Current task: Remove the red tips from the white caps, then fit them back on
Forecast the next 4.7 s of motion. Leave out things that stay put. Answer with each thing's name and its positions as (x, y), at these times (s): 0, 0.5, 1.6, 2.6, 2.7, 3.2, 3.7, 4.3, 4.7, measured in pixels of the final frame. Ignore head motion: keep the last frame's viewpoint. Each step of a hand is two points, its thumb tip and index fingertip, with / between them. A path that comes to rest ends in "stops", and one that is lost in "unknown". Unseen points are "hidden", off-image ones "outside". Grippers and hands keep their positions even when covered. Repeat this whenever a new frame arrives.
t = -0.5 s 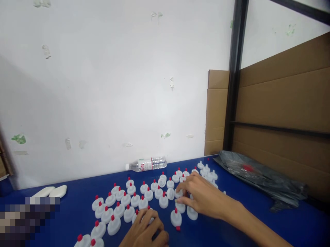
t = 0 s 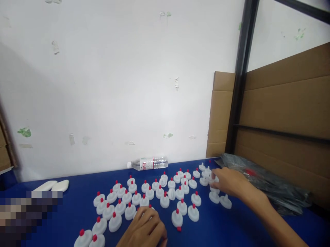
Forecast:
white cap: (213, 181) (209, 170) (171, 212) (191, 172) (201, 174) (201, 191) stops
white cap: (214, 198) (214, 198) (214, 198) (214, 198) (214, 198) (214, 198) (215, 200) (196, 172) (176, 210)
right hand: (214, 183)/(215, 180) (209, 172)/(210, 169) (166, 234)/(161, 204) (188, 176)/(187, 173) (196, 173)/(196, 173) (202, 185)/(203, 185) (221, 207)/(216, 196) (193, 177)/(189, 171) (169, 233)/(166, 205)

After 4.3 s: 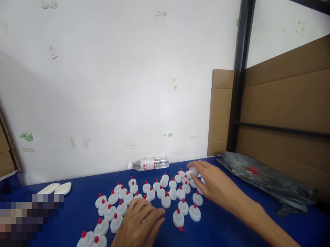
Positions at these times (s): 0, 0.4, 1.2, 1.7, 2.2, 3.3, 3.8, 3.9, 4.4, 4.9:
white cap: (194, 172) (173, 211) (166, 218) (186, 175) (200, 175) hidden hidden hidden hidden hidden
white cap: (206, 181) (206, 181) (206, 181) hidden hidden (205, 179) (200, 172) (198, 168) (173, 214) (171, 216)
right hand: (194, 176)/(189, 170) (169, 234)/(166, 206) (162, 242)/(160, 212) (185, 180)/(183, 180) (196, 173)/(198, 173) (203, 178)/(206, 174) (199, 166)/(201, 169) (197, 163)/(198, 166) (170, 222)/(167, 210) (169, 217)/(163, 216)

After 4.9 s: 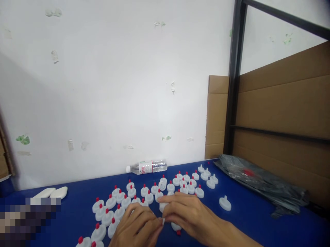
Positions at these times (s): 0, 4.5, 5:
white cap: (210, 184) (178, 183) (168, 209)
left hand: (156, 221)/(163, 224) (158, 221)/(162, 218) (153, 216)/(159, 213)
right hand: (167, 220)/(162, 219) (180, 187)/(175, 177) (167, 226)/(159, 204)

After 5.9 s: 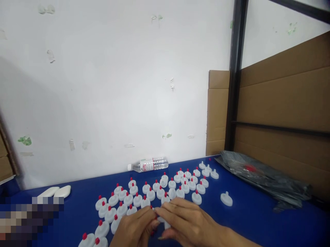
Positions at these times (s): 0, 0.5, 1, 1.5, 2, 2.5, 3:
white cap: (165, 220) (174, 201) (167, 221) stops
white cap: (226, 199) (226, 199) (226, 199) (226, 200) (167, 203) (164, 205) (163, 210)
small red tip: (156, 218) (168, 203) (164, 212) stops
left hand: (155, 218)/(155, 231) (153, 226)/(157, 223) (152, 223)/(157, 227) (159, 221)/(160, 225) (147, 212)/(155, 208) (150, 212)/(157, 207) (151, 214)/(160, 208)
right hand: (164, 234)/(157, 210) (170, 205)/(168, 202) (166, 209)/(166, 202) (225, 203)/(227, 195) (171, 213)/(166, 202) (166, 216)/(158, 200) (167, 220)/(158, 200)

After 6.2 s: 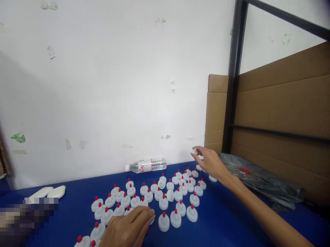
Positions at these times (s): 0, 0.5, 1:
white cap: (196, 152) (162, 205) (162, 208)
left hand: (144, 216)/(154, 215) (144, 215)/(151, 208) (145, 218)/(153, 213)
right hand: (193, 154)/(193, 150) (163, 212)/(157, 195) (162, 217)/(156, 200)

